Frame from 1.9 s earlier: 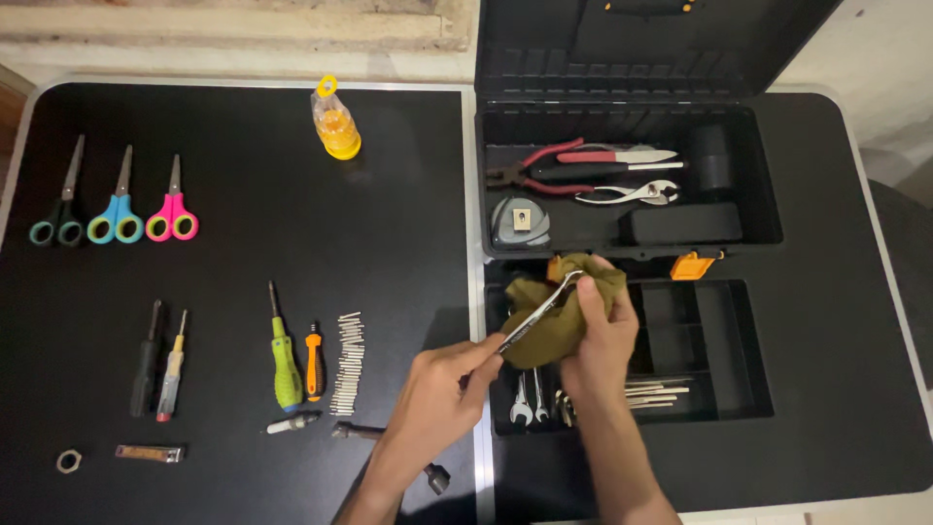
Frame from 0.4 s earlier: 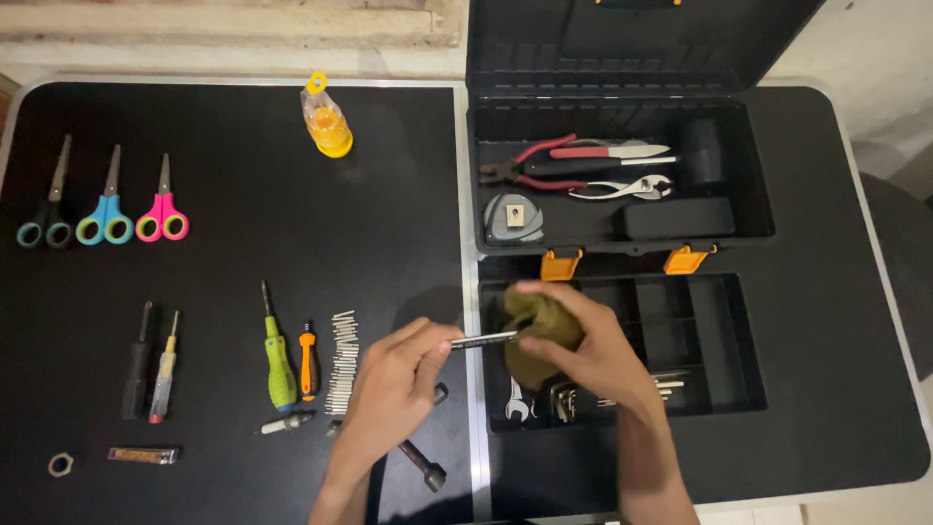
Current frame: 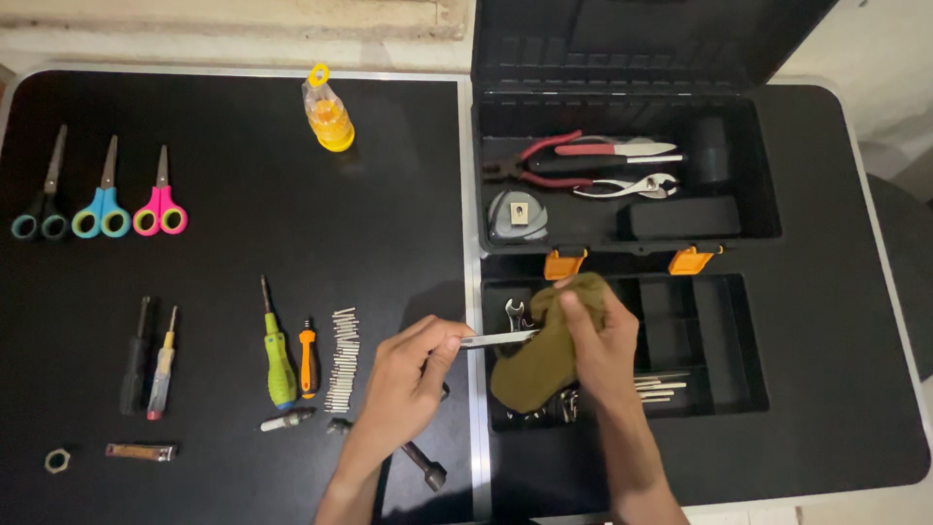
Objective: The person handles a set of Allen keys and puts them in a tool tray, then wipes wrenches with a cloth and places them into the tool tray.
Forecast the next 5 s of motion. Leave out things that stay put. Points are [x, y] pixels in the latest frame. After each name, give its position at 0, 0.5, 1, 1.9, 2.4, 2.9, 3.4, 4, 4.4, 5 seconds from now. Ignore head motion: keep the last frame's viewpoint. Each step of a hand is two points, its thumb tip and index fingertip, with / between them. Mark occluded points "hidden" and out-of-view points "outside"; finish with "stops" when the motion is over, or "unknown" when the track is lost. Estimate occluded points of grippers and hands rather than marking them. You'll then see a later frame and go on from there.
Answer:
olive green cloth: [547, 347] [514, 325] [569, 327] [500, 326] [593, 302] [519, 309] [552, 305] [512, 323] [556, 296] [558, 305]
large silver open-end wrench: [493, 338] [511, 309] [511, 326] [506, 326] [479, 323] [535, 337] [507, 321] [491, 330] [502, 332] [478, 312]
left hand: [458, 335]/[468, 334] [471, 325]/[478, 319] [475, 346]/[478, 338] [473, 332]/[481, 327] [435, 338]/[447, 331] [491, 339]/[491, 342] [463, 326]/[465, 338] [469, 331]/[469, 338] [466, 337]/[466, 346] [432, 305]/[439, 311]
right hand: [558, 301]/[551, 291] [528, 317]/[539, 272] [592, 294]/[601, 269] [502, 342]/[503, 309] [650, 281]/[672, 272] [578, 335]/[543, 270] [565, 324]/[587, 268] [500, 343]/[513, 311] [560, 295]/[574, 270] [559, 315]/[553, 293]

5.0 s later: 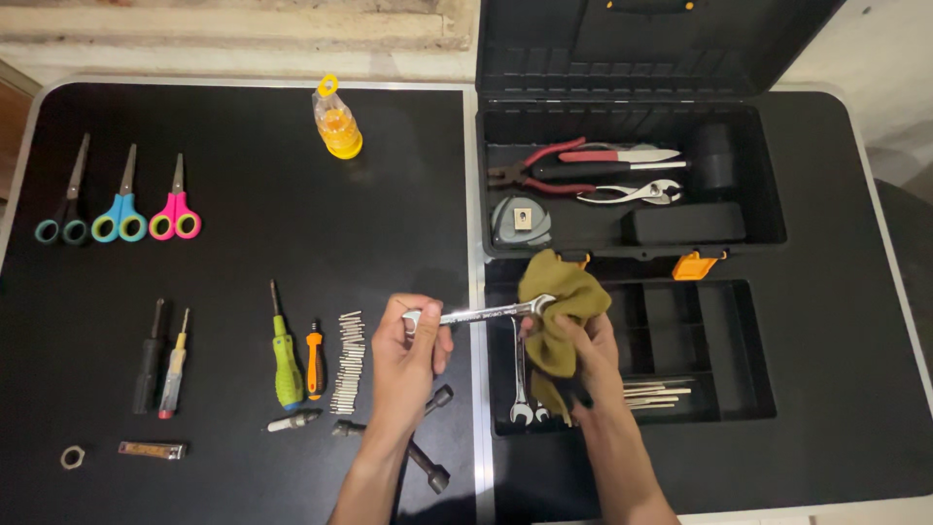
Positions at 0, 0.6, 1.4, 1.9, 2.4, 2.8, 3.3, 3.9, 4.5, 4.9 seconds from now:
olive green cloth: [558, 306] [564, 330] [550, 305] [544, 304] [538, 304] [564, 312] [604, 301] [585, 303] [536, 322] [585, 300]
large silver open-end wrench: [478, 314] [493, 330] [449, 314] [504, 332] [501, 337] [516, 347] [493, 347] [506, 360] [501, 340] [485, 342]
left hand: [434, 306]/[441, 312] [453, 323]/[453, 325] [452, 317]/[476, 311] [495, 347]/[490, 354] [493, 346]/[498, 327] [507, 360]/[514, 347] [489, 358]/[490, 331] [503, 372]/[507, 346] [497, 347]/[491, 356] [479, 345]/[493, 341]
right hand: [560, 316]/[554, 294] [573, 324]/[552, 297] [559, 317]/[557, 284] [538, 313]/[558, 280] [521, 333]/[550, 274] [564, 316]/[582, 285] [620, 290]/[622, 257] [582, 286]/[593, 273] [522, 326]/[528, 305] [588, 292]/[583, 270]

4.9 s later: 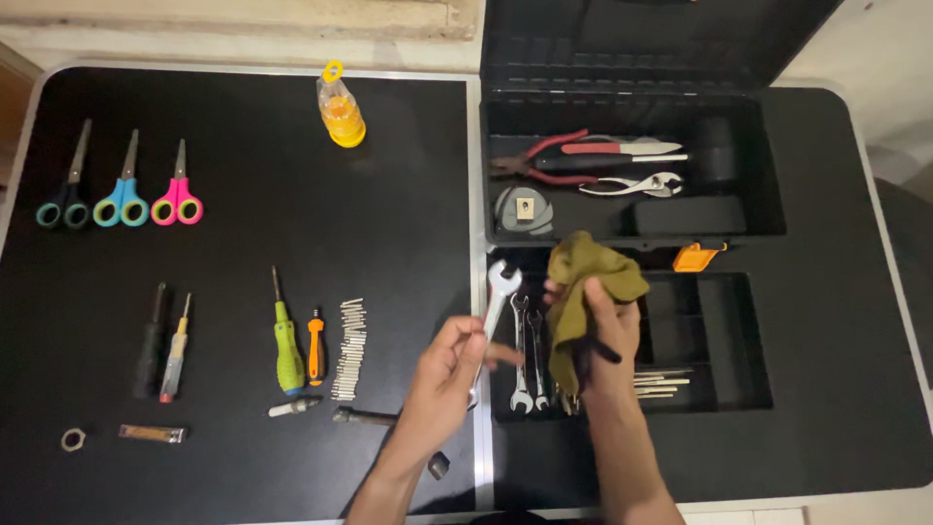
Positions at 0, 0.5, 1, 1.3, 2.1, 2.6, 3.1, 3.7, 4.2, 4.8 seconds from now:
olive green cloth: [588, 292] [622, 294] [691, 321] [686, 324] [675, 319] [665, 323] [659, 323] [657, 325] [658, 322] [581, 342]
large silver open-end wrench: [487, 332] [512, 342] [510, 345] [509, 346] [502, 343] stops
medium silver open-end wrench: [520, 351] [520, 351] [520, 351] [520, 351] [520, 351] [520, 351] [520, 351] [521, 347] [522, 324] [525, 329]
left hand: [481, 335]/[495, 332] [515, 346]/[509, 340] [518, 346]/[505, 339] [519, 343]/[513, 322] [513, 376]/[514, 349] [513, 388]/[511, 346] [529, 365]/[508, 358] [528, 359]/[513, 355] [512, 344]/[506, 341] [523, 322]/[523, 317]
right hand: [592, 284]/[586, 261] [601, 300]/[627, 266] [684, 319]/[702, 296] [678, 323]/[697, 296] [669, 321]/[684, 293] [661, 321]/[668, 301] [654, 323]/[660, 301] [651, 325]/[667, 297] [648, 326]/[667, 295] [555, 362]/[569, 317]

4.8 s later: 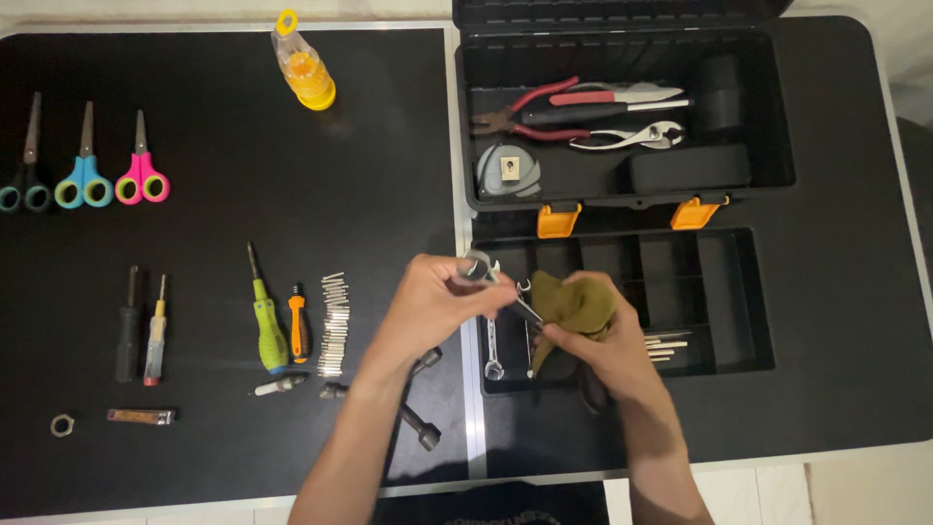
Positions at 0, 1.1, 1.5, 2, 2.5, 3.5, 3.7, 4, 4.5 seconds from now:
olive green cloth: [573, 311] [629, 297] [626, 299] [646, 295] [654, 297] [569, 310] [483, 300] [397, 327] [414, 315]
left hand: [509, 292]/[510, 286] [513, 289]/[512, 275] [516, 324]/[516, 291] [513, 326]/[509, 290] [533, 350]/[531, 306] [479, 341]/[474, 298] [462, 392]/[440, 303] [384, 344]/[355, 298] [286, 383]/[281, 356]
right hand: [546, 332]/[561, 284] [607, 310]/[626, 271] [604, 312]/[623, 272] [631, 300]/[646, 263] [644, 301]/[657, 269] [581, 302]/[570, 253] [507, 300]/[501, 252] [401, 362]/[434, 264] [414, 293]/[395, 264]

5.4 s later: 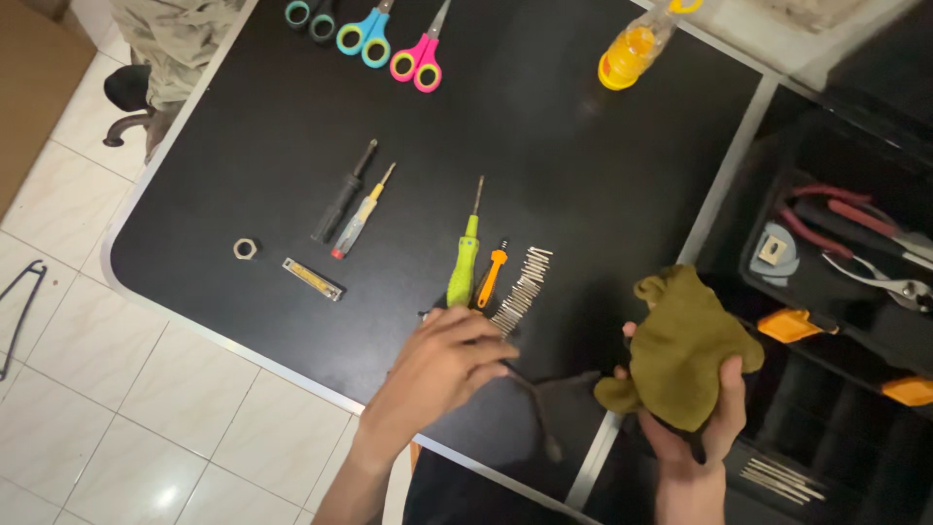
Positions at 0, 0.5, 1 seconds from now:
olive green cloth: [682, 353] [737, 385] [816, 402]
Y-shaped socket wrench: [534, 389] [534, 383] [627, 336]
left hand: [505, 377]/[511, 354] [537, 399]/[544, 391] [681, 378]/[678, 371]
right hand: [744, 360]/[688, 301] [807, 405]/[744, 334] outside/[833, 348]

